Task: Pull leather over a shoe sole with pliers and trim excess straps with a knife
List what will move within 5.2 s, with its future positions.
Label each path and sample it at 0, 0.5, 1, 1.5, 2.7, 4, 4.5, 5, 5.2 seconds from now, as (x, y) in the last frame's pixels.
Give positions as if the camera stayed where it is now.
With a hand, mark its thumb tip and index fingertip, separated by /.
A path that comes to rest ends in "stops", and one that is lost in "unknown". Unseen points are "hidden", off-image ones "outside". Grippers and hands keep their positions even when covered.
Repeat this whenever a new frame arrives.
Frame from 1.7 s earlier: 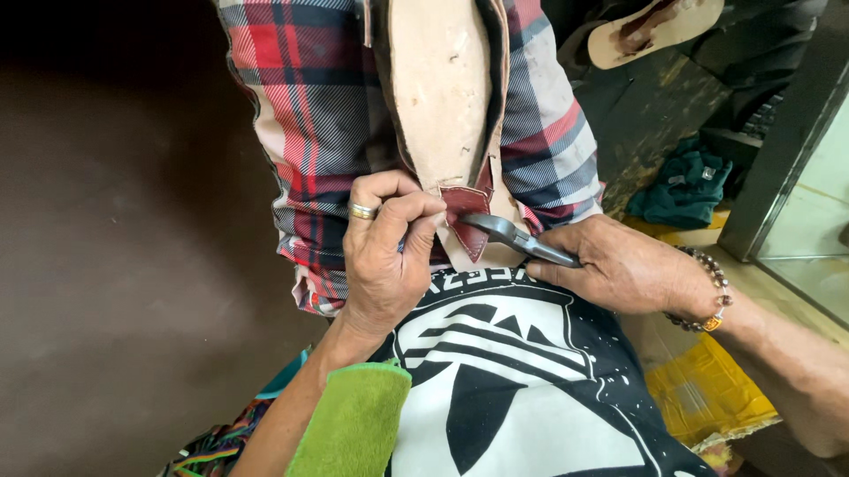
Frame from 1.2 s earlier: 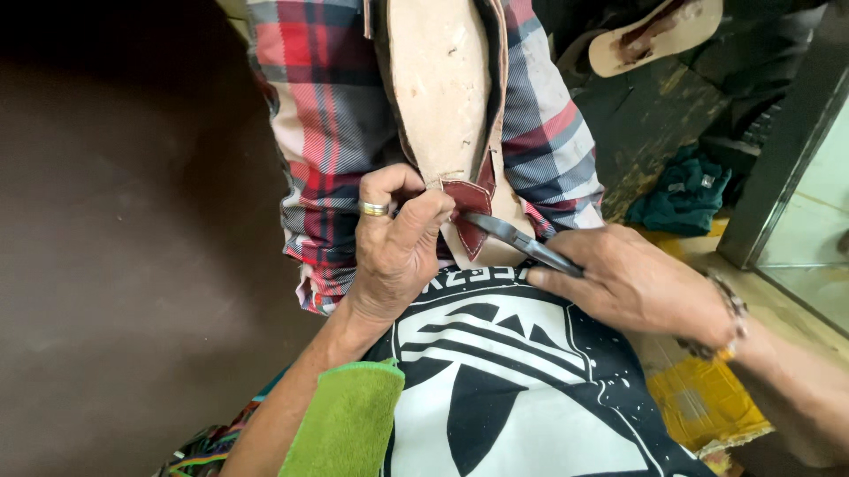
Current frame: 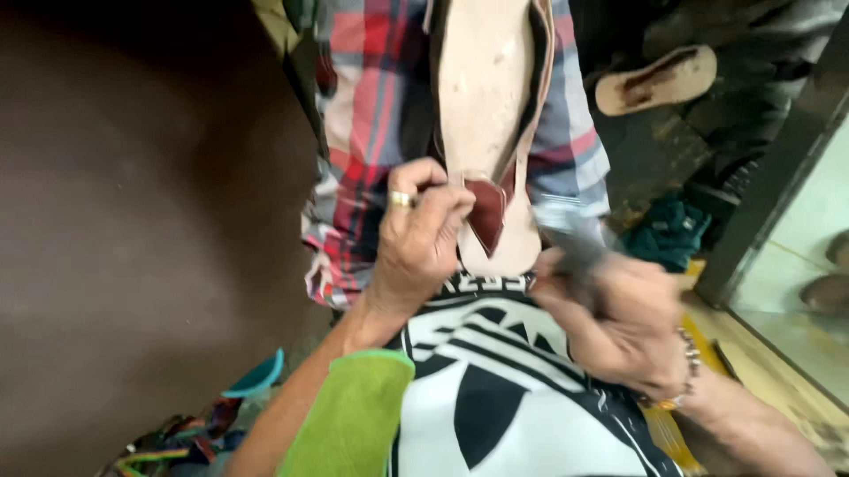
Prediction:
metal lasting pliers: (573, 245) (477, 219) (570, 202) (618, 301) (582, 282) (501, 212) (499, 245) (574, 244) (580, 258)
left hand: (461, 202)/(462, 190) (459, 208)/(437, 168) (449, 201)/(453, 192) (463, 195)/(460, 192) (468, 199)/(460, 197) (461, 197)/(459, 194) (458, 204)/(464, 189) stops
right hand: (542, 277)/(564, 311) (496, 272)/(518, 276) (544, 255)/(559, 272) (560, 306)/(570, 326) (538, 310)/(546, 304) (509, 264)/(541, 284) (517, 281)/(530, 284) (541, 276)/(574, 303) (571, 302)/(571, 292)

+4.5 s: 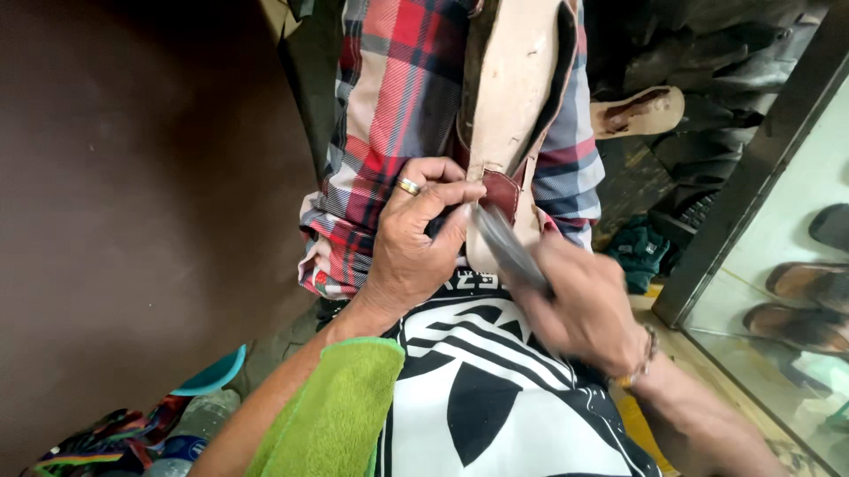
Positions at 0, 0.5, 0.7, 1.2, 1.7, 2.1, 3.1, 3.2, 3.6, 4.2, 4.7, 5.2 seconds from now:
red leather sandal with tan sole on a shoe last: (515, 117) (516, 122) (520, 117) (510, 122) (508, 129) (503, 116) (516, 132) (518, 131) (530, 131) (530, 125) stops
metal lasting pliers: (507, 246) (580, 250) (582, 265) (546, 247) (509, 258) (522, 260) (542, 237) (545, 237) (574, 258) (651, 283) (575, 219) (643, 211)
left hand: (471, 204)/(481, 190) (468, 201)/(481, 189) (470, 203)/(480, 189) (469, 169)/(477, 143) (476, 69)/(506, 28) (455, 70)/(487, 28) (485, 192)/(458, 118) (490, 192)/(460, 113) (498, 186)/(469, 105) (499, 180)/(469, 101) (491, 184)/(469, 108) (501, 213)/(464, 101)
right hand: (523, 282)/(534, 287) (547, 279)/(576, 306) (573, 305)/(570, 297) (551, 282)/(593, 290) (515, 295)/(547, 305) (531, 303)/(563, 314) (551, 263)/(576, 274) (554, 263)/(576, 274) (579, 295)/(579, 305) (567, 269)/(559, 279) (558, 252)/(560, 260) (580, 251)/(577, 260)

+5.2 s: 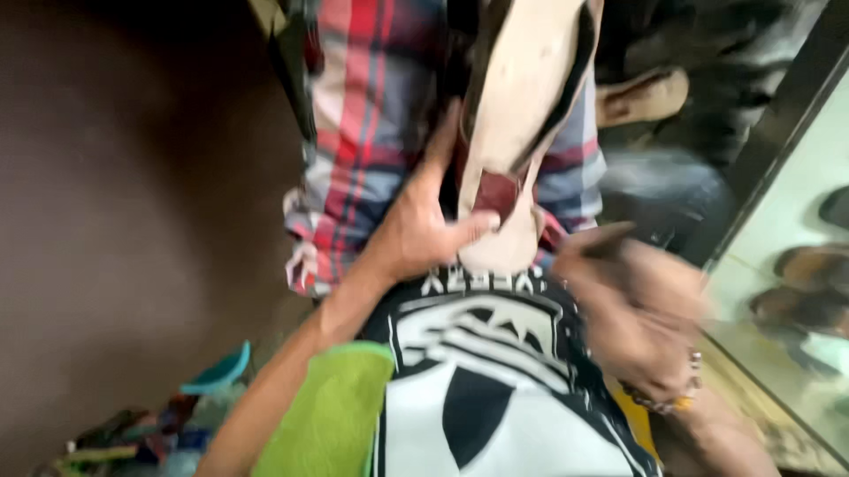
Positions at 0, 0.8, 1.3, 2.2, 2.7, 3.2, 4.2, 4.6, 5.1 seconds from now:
red leather sandal with tan sole on a shoe last: (520, 117) (583, 71) (576, 112) (597, 129) (582, 113) (581, 97) (619, 46) (579, 27) (549, 40)
metal lasting pliers: (637, 212) outside (833, 54) (834, 98) outside outside outside outside outside
left hand: (490, 211)/(447, 94) (506, 180)/(507, 13) (461, 175)/(496, 138) (597, 176)/(642, 140) (560, 204)/(561, 167) (544, 177)/(530, 133) (580, 10)/outside (540, 129)/outside (432, 73)/(431, 33)
right hand: (571, 255)/(568, 262) (807, 109)/(763, 110) (731, 103)/(731, 137) (700, 177)/(731, 191) (736, 167)/(745, 163) (733, 116)/(746, 139) (685, 141)/(687, 160) (687, 52)/(670, 112) (686, 38)/(665, 94)

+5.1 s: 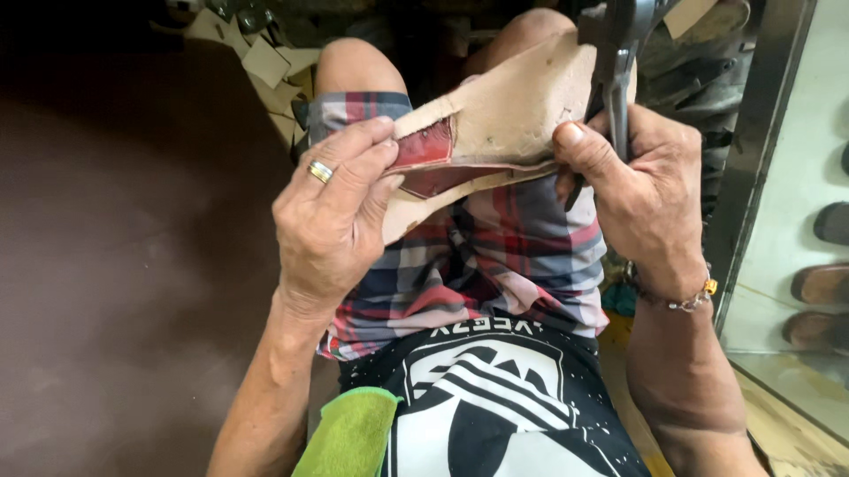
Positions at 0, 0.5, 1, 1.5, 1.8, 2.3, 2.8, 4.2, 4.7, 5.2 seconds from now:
red leather sandal with tan sole on a shoe last: (471, 139) (466, 141) (466, 136) (470, 139) (471, 140) (483, 140) (491, 134) (513, 146) (462, 228) (456, 223)
metal lasting pliers: (614, 73) (617, 55) (622, 57) (626, 59) (645, 60) (500, 235) (488, 214) (490, 243) (647, 190) (573, 158)
left hand: (397, 169)/(394, 146) (361, 174)/(379, 155) (381, 191)/(386, 172) (394, 192)/(393, 193) (397, 202)/(385, 175) (409, 205)/(420, 142) (405, 170)/(423, 126) (463, 156)/(455, 132) (444, 179)/(427, 178) (419, 117)/(400, 131)
right hand: (561, 126)/(568, 159) (567, 122)/(569, 156) (569, 125)/(571, 156) (568, 124)/(575, 159) (596, 134)/(571, 163) (490, 291)/(470, 274) (474, 272)/(474, 300) (469, 278)/(495, 301) (608, 269)/(590, 279) (546, 237)/(587, 242)

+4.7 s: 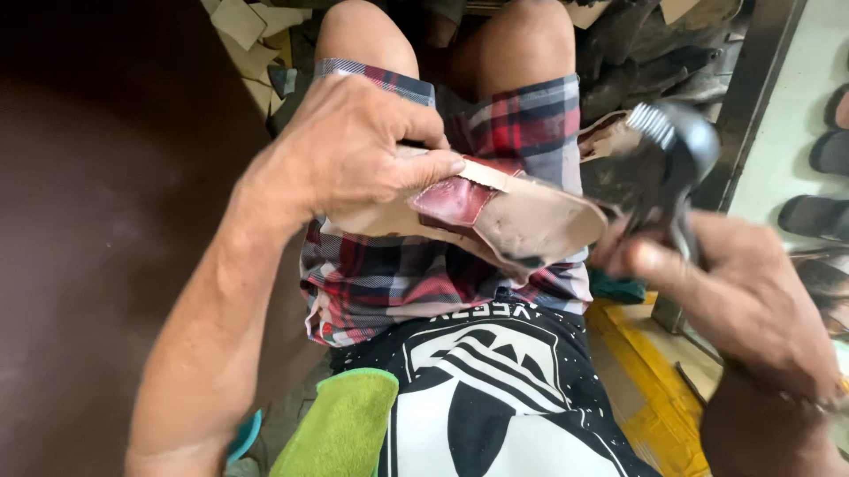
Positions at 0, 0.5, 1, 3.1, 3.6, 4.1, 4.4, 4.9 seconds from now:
red leather sandal with tan sole on a shoe last: (471, 212) (466, 206) (469, 171) (447, 152) (438, 161) (428, 155) stops
metal lasting pliers: (667, 179) (587, 142) (602, 74) hidden hidden hidden hidden hidden
green utility knife: hidden hidden hidden hidden (538, 209) (497, 202) (489, 196) (475, 178)
left hand: (455, 158)/(434, 156) (437, 88)/(412, 102) (436, 22)/(437, 2) (417, 104)/(415, 112) (415, 116)/(415, 122) stops
right hand: (623, 260)/(599, 269) (554, 223)/(594, 230) (560, 153)/(585, 177) unknown

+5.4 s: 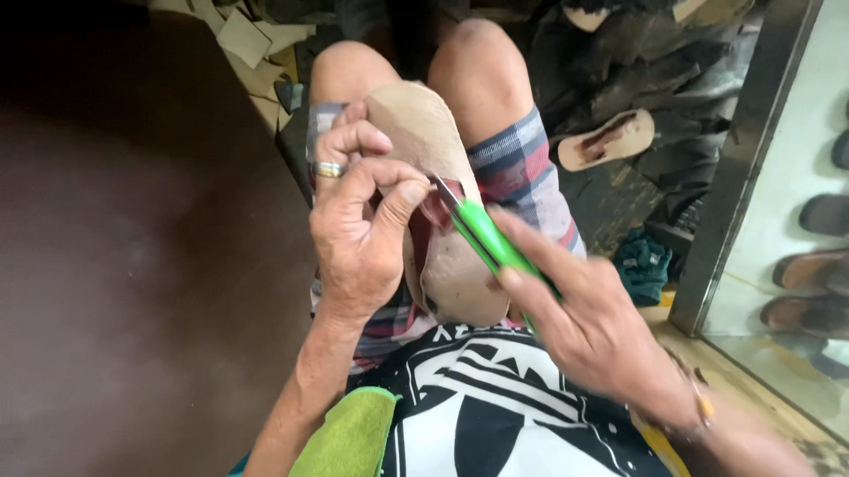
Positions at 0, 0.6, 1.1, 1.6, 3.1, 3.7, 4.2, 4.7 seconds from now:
red leather sandal with tan sole on a shoe last: (435, 209) (437, 198) (444, 194) (444, 193) (456, 196) (446, 201) (446, 183) (508, 172)
green utility knife: (487, 238) (488, 239) (487, 245) (491, 265) (568, 217) (535, 233) (725, 210) (624, 133)
left hand: (416, 175)/(422, 180) (420, 178)/(425, 183) (425, 185)/(426, 190) (409, 184)/(417, 193) (435, 178)/(422, 190) (466, 116)/(455, 98) (318, 96)/(308, 102) (400, 251)/(384, 236)
right hand: (508, 274)/(494, 207) (508, 282)/(497, 215) (507, 286)/(496, 223) (512, 304)/(504, 243) (530, 258)/(560, 198) (509, 268)/(545, 212) (668, 252)/(691, 183) (585, 159)/(613, 113)

